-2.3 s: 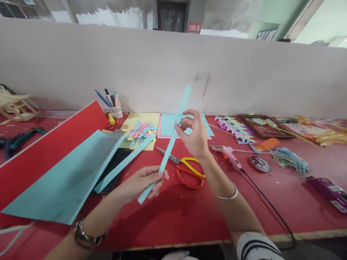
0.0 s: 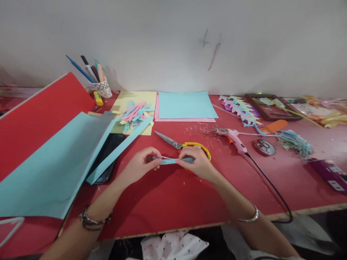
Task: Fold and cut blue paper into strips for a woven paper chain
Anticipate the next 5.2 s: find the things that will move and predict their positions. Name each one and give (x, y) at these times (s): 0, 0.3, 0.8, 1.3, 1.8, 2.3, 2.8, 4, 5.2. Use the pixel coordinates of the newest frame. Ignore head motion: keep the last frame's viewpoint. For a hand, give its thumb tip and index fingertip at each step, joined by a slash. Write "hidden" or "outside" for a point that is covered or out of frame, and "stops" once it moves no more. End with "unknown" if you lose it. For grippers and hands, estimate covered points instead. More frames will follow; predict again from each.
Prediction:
light blue paper strip: (170, 161) (170, 160) (170, 156) (169, 159) (170, 156) (170, 157) (171, 157) (168, 145) (183, 164)
left hand: (163, 159)/(160, 159) (162, 160)/(161, 150) (163, 156)/(160, 155) (162, 157)/(162, 150) (160, 153)/(157, 152) (160, 154)/(158, 155) (159, 153)/(158, 162) (147, 144)/(149, 149) (182, 173)/(180, 176)
right hand: (175, 159)/(181, 165) (174, 160)/(177, 164) (176, 157)/(178, 162) (174, 161)/(176, 165) (174, 160)/(178, 161) (173, 158)/(174, 166) (173, 163)/(173, 166) (187, 147)/(187, 152) (188, 167)/(196, 177)

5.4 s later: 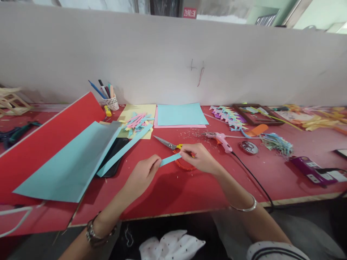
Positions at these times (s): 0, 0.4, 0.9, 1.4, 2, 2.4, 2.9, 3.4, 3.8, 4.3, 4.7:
light blue paper strip: (165, 161) (155, 161) (137, 174) stops
light blue paper strip: (126, 148) (126, 148) (128, 148) (157, 146) (167, 187) (160, 187) (162, 186) stops
left hand: (161, 161)/(155, 173) (135, 173)/(132, 183) (126, 152)/(124, 144) (140, 156)/(146, 153) (157, 188)/(163, 190) (148, 188)/(156, 187) (154, 190)/(158, 191) (149, 187)/(144, 192) (148, 185)/(141, 192) (140, 187)/(135, 192) (152, 189)/(155, 187)
right hand: (181, 152)/(187, 159) (174, 148)/(179, 154) (155, 158)/(159, 163) (163, 159)/(158, 152) (169, 193)/(168, 188) (162, 190)/(163, 190) (162, 191)/(162, 191) (159, 186)/(163, 190) (160, 185)/(164, 188) (159, 183)/(164, 186) (159, 186)/(161, 189)

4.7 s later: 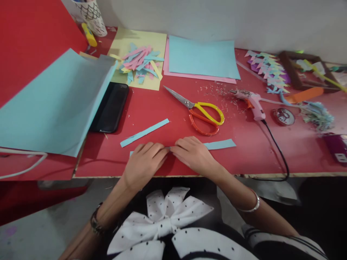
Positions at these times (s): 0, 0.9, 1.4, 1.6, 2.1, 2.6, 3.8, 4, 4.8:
light blue paper strip: (178, 149) (177, 151) (177, 151) (178, 151) (180, 151) (186, 150) stops
left hand: (165, 153)/(167, 150) (162, 150)/(155, 154) (145, 153)/(140, 157) (144, 152)/(140, 157) (152, 160)/(160, 152) (181, 174)/(179, 154) (183, 172)/(180, 153) (182, 172)/(180, 153) (177, 174)/(173, 153)
right hand: (173, 151)/(173, 152) (175, 148)/(181, 151) (175, 149)/(180, 151) (175, 149)/(180, 151) (176, 149)/(180, 150) (192, 149)/(194, 151) (232, 144)/(236, 151) (240, 143)/(243, 151) (200, 171)/(202, 148)

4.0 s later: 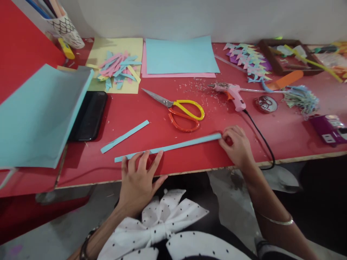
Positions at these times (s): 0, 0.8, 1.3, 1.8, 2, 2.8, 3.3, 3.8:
light blue paper strip: (169, 148) (167, 148) (167, 150) (164, 155) (165, 153) (162, 156) stops
left hand: (163, 171)/(160, 152) (157, 174)/(153, 153) (137, 180)/(124, 157) (144, 161)/(138, 149) (152, 157)/(155, 154) (165, 160)/(156, 176) (142, 168)/(143, 180) (150, 162)/(144, 179)
right hand: (219, 135)/(223, 143) (180, 168)/(181, 145) (202, 160)/(203, 141) (175, 156)/(171, 151) (173, 152)/(173, 153) (171, 154)/(172, 158) (210, 146)/(212, 150) (178, 155)/(176, 153)

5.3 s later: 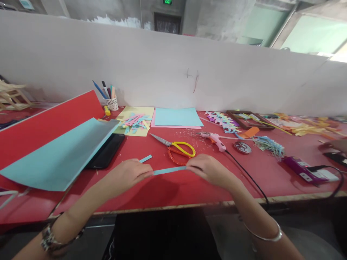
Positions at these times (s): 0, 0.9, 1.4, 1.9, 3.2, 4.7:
light blue paper strip: (168, 170) (166, 175) (171, 169) hidden (166, 174) (174, 174)
left hand: (154, 170)/(148, 179) (159, 173)/(149, 180) (143, 164)/(133, 176) unknown
right hand: (184, 167)/(186, 174) (180, 173)/(179, 179) (206, 169)/(205, 175) (210, 160)/(204, 159) (181, 172)/(187, 182) (207, 169)/(207, 177)

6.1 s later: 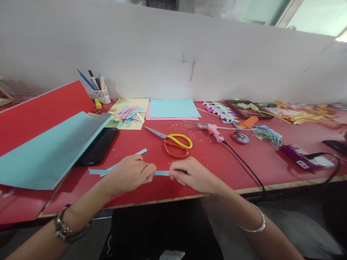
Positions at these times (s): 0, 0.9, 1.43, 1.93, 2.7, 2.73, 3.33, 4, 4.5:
light blue paper strip: (157, 173) (171, 167) (170, 171) (165, 168) (151, 176) (151, 175) (164, 166) (167, 171) (165, 168)
left hand: (151, 168)/(147, 177) (162, 167)/(157, 170) (165, 169)/(157, 180) (138, 169)/(127, 181) (157, 175)/(152, 181) (157, 175)/(152, 182) (124, 159)/(119, 168) (158, 169)/(151, 180) (155, 166)/(150, 172)
right hand: (172, 172)/(175, 183) (185, 165)/(186, 171) (182, 167)/(180, 172) (202, 162)/(201, 168) (163, 178)/(168, 181) (163, 179)/(168, 183) (194, 170)/(206, 178) (175, 171)/(178, 177) (180, 165)/(178, 170)

